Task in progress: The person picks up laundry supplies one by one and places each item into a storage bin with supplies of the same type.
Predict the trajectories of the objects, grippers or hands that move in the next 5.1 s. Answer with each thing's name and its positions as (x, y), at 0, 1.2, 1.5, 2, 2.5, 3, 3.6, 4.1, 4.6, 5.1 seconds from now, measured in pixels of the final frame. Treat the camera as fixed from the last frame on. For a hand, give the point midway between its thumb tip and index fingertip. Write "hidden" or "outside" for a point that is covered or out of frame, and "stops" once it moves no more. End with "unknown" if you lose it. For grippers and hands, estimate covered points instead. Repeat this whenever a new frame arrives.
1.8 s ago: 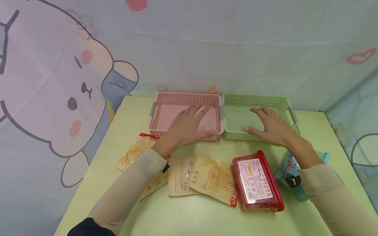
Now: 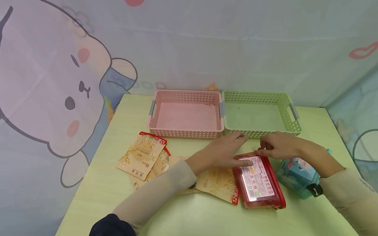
red laundry pod box: (260, 180) (260, 180) (261, 179) (262, 178) (262, 175) (259, 174) (257, 174) (257, 174) (256, 173) (254, 169)
left hand: (246, 148) (248, 161) (248, 160) (249, 159) (249, 156) (246, 155) (252, 159) (254, 159) (252, 157) (246, 153)
right hand: (252, 151) (256, 153) (256, 152) (256, 153) (256, 151) (253, 149) (251, 148) (248, 144) (249, 144) (258, 146)

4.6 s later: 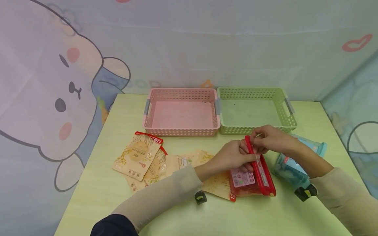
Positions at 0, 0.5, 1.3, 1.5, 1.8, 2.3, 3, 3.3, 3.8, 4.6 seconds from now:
red laundry pod box: (253, 170) (251, 166) (250, 162) (250, 162) (250, 160) (251, 156) (250, 143) (250, 139) (247, 126) (242, 105)
left hand: (249, 154) (243, 150) (239, 148) (239, 147) (238, 146) (235, 144) (230, 132) (230, 128) (227, 115) (224, 96)
right hand: (245, 141) (254, 142) (250, 151) (250, 151) (249, 149) (251, 144) (252, 134) (252, 130) (251, 119) (246, 98)

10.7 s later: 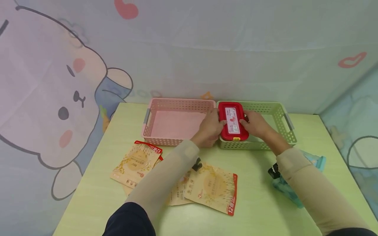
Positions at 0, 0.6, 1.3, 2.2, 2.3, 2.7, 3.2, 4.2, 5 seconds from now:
left hand: (220, 115) (219, 115) (219, 115) (219, 115) (219, 115) (220, 113) (231, 116) (256, 139) (269, 161)
right hand: (235, 118) (234, 119) (235, 118) (237, 117) (237, 117) (243, 118) (249, 119) (262, 131) (275, 134)

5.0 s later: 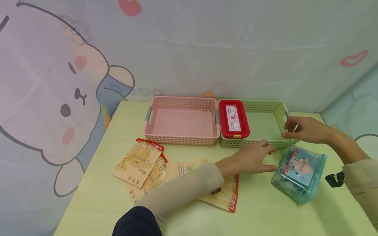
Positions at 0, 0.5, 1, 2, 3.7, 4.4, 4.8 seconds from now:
teal laundry pod box: (299, 175) (299, 175) (299, 175) (300, 175) (297, 173) (294, 170) (292, 167)
left hand: (270, 159) (271, 164) (275, 168) (281, 171) (279, 174) (274, 162) (273, 155)
right hand: (276, 133) (286, 137) (291, 146) (293, 151) unknown

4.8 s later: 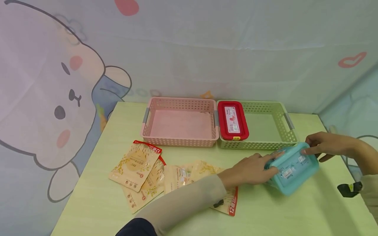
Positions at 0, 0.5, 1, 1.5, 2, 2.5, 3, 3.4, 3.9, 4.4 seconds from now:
teal laundry pod box: (292, 169) (289, 167) (286, 167) (286, 168) (286, 170) (294, 166) (298, 157) (299, 144) (296, 133) (291, 122)
left hand: (273, 157) (263, 163) (262, 161) (261, 162) (262, 166) (268, 164) (270, 160) (272, 152) (271, 145) (269, 137)
right hand: (294, 150) (293, 150) (295, 154) (297, 156) (296, 157) (303, 150) (306, 136) (308, 122) (304, 114) (297, 107)

